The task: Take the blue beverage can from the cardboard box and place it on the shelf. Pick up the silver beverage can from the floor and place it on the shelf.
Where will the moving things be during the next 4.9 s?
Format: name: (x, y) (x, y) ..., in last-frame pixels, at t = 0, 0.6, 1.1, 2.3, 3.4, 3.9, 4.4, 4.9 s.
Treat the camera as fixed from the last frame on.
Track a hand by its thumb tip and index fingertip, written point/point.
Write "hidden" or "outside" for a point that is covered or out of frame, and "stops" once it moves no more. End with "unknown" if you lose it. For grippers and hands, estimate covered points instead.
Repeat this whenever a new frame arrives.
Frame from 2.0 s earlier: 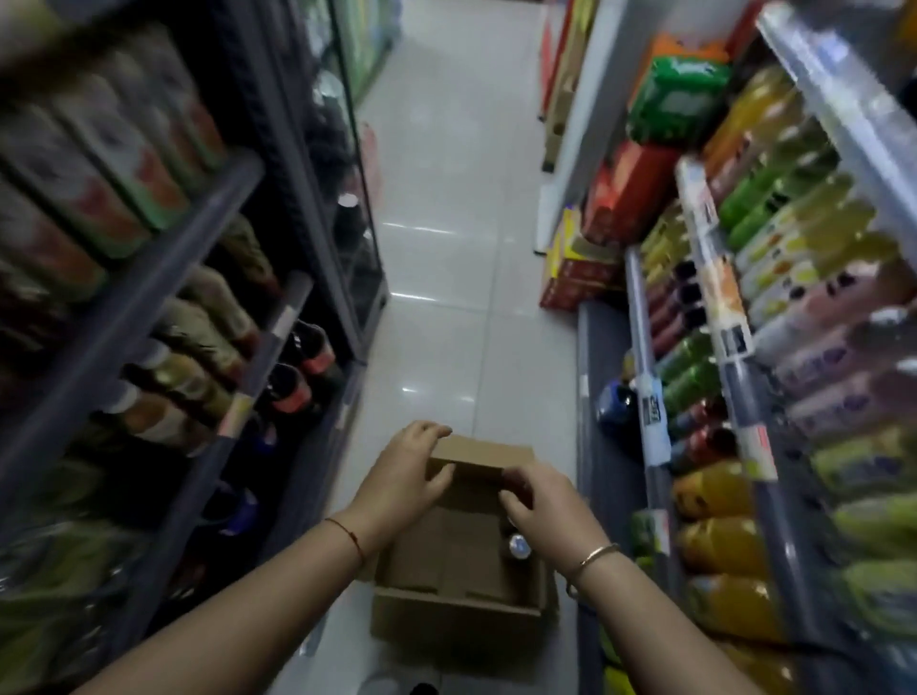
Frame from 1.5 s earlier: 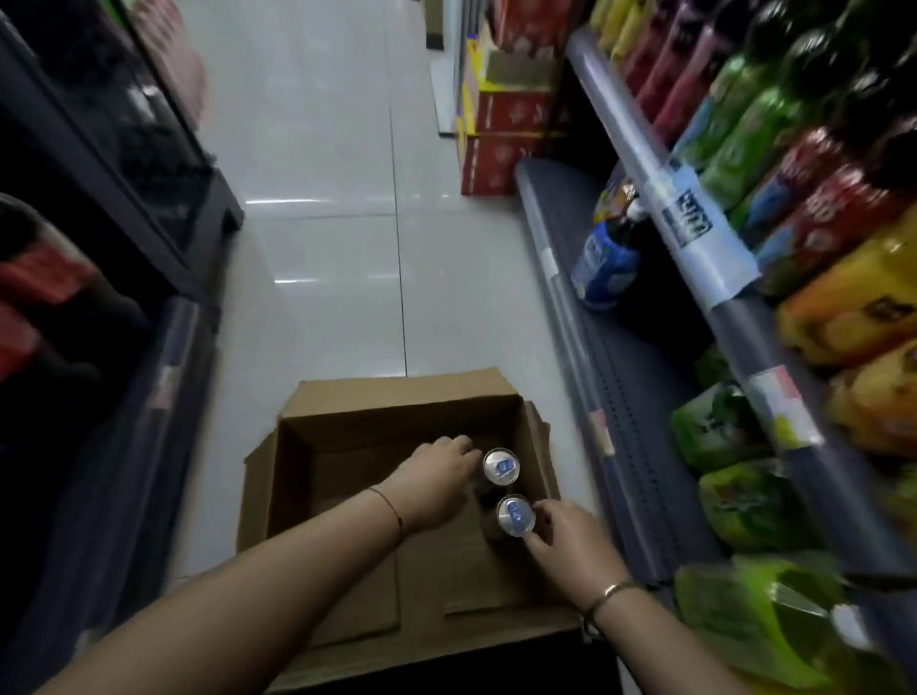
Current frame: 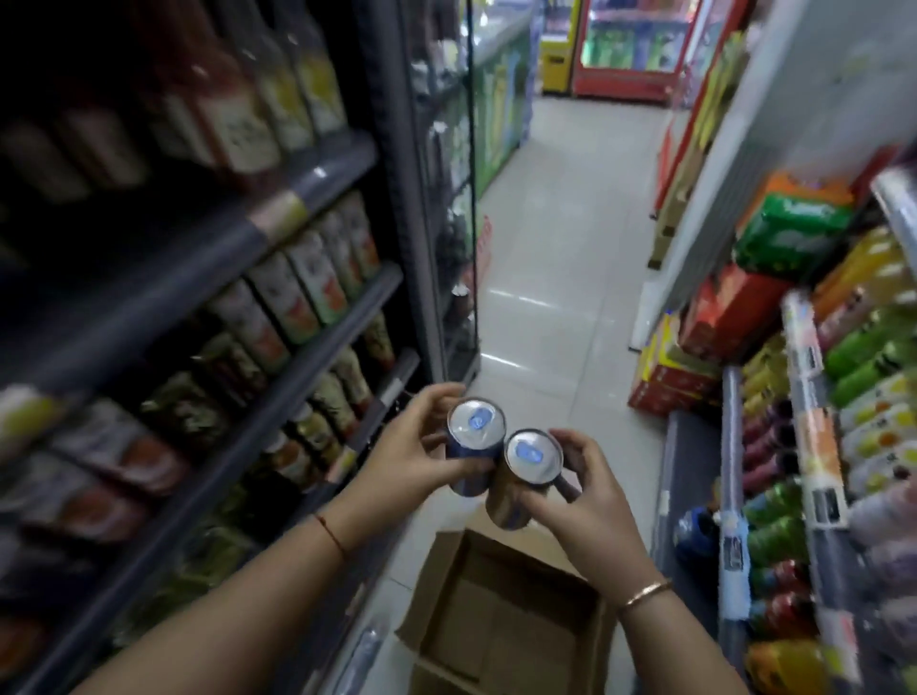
blue beverage can: (474, 446) outside outside outside hidden hidden hidden hidden
blue and orange beverage can: (523, 477) (50, 185) outside outside stops
left hand: (488, 465)/(470, 397) outside outside outside outside outside outside outside
right hand: (508, 497)/(537, 445) (16, 160)/(52, 88) outside (38, 256)/(77, 187) outside outside outside (363, 680)/(350, 658)

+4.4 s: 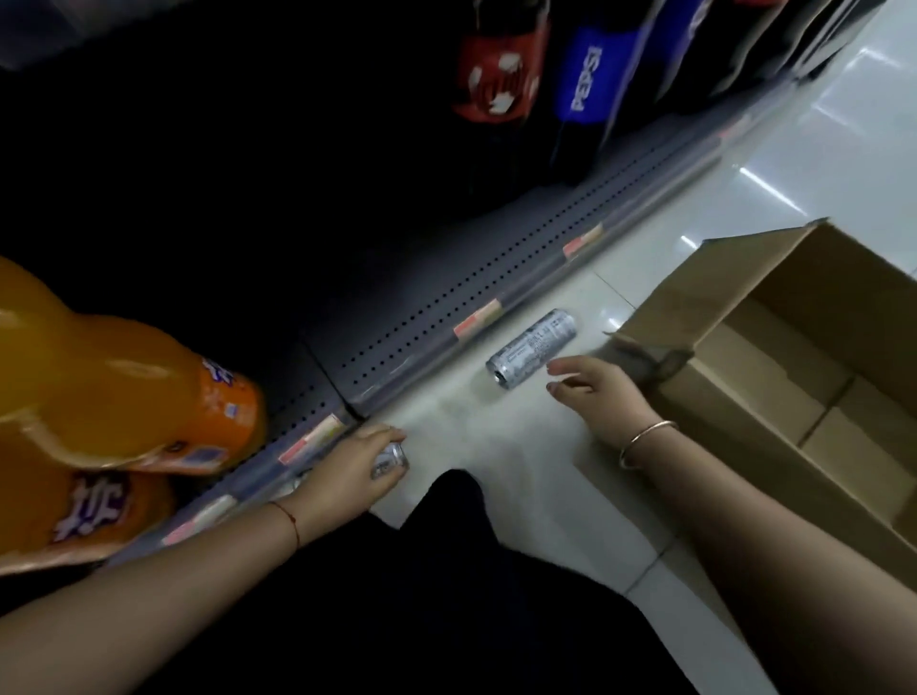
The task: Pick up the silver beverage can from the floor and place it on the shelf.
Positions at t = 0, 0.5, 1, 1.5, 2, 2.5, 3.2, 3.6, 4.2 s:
silver beverage can: (375, 464) (356, 466) (380, 470) (434, 433) (766, 17) hidden hidden hidden hidden
silver beverage can: (532, 348) (528, 351) (526, 356) (532, 377) (745, 170) hidden hidden hidden hidden
left hand: (409, 461)/(408, 438) (381, 485)/(366, 428) (399, 489)/(391, 439) (445, 463)/(438, 414) (883, 108)/outside unknown
right hand: (550, 387)/(547, 371) (542, 367)/(528, 332) (535, 371)/(519, 327) (533, 406)/(535, 361) (757, 214)/(749, 123) unknown

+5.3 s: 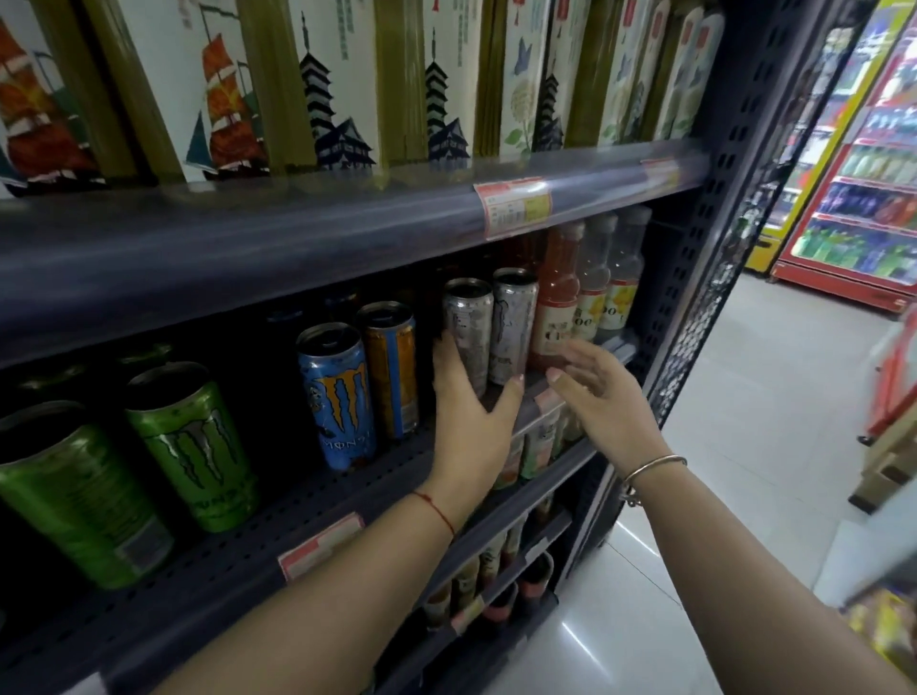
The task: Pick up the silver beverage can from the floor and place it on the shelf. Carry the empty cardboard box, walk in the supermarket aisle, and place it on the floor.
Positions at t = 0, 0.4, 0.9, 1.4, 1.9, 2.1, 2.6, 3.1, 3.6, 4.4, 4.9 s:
open cardboard box: outside outside outside outside outside outside outside outside (799, 600) (802, 490) (749, 526)
left hand: (521, 375)/(453, 325) (596, 585)/(573, 502) outside outside outside outside outside (631, 618)/(644, 579) (697, 522)/(707, 495) (728, 451)/(733, 435) (699, 485)/(702, 472)
right hand: (550, 368)/(564, 336) (675, 600)/(674, 563) outside outside outside outside outside outside outside (895, 549)/(907, 530) (815, 566)/(828, 552)

